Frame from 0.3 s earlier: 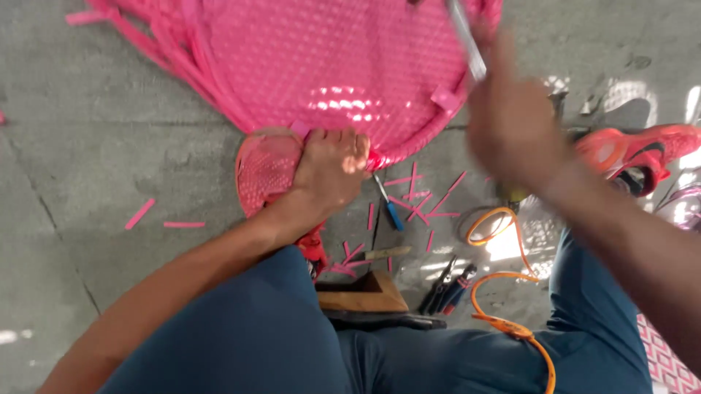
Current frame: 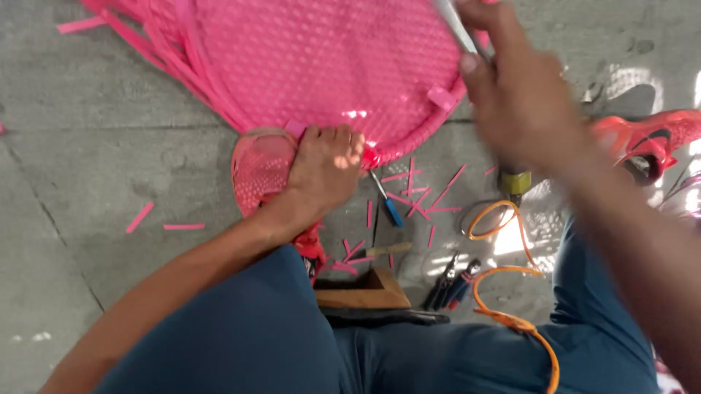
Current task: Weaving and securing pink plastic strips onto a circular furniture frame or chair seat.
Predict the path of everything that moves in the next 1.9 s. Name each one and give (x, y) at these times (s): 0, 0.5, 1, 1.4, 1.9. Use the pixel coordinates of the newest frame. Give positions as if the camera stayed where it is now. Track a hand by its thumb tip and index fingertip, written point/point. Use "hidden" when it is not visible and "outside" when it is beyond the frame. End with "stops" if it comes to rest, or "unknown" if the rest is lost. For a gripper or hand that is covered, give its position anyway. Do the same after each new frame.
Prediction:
pink woven circular frame: (326, 66) outside hidden hidden hidden
small metal-handled hammer: (460, 33) (540, 192) outside stops
blue-handled screwdriver: (388, 202) (388, 202) (414, 235) (380, 227) (529, 325)
left hand: (365, 174)/(351, 151) (355, 145)/(356, 123) unknown
right hand: (457, 109)/(442, 81) (478, 182)/(492, 174) (428, 216)/(437, 196) (368, 226)/(383, 208) (503, 307)/(485, 264)

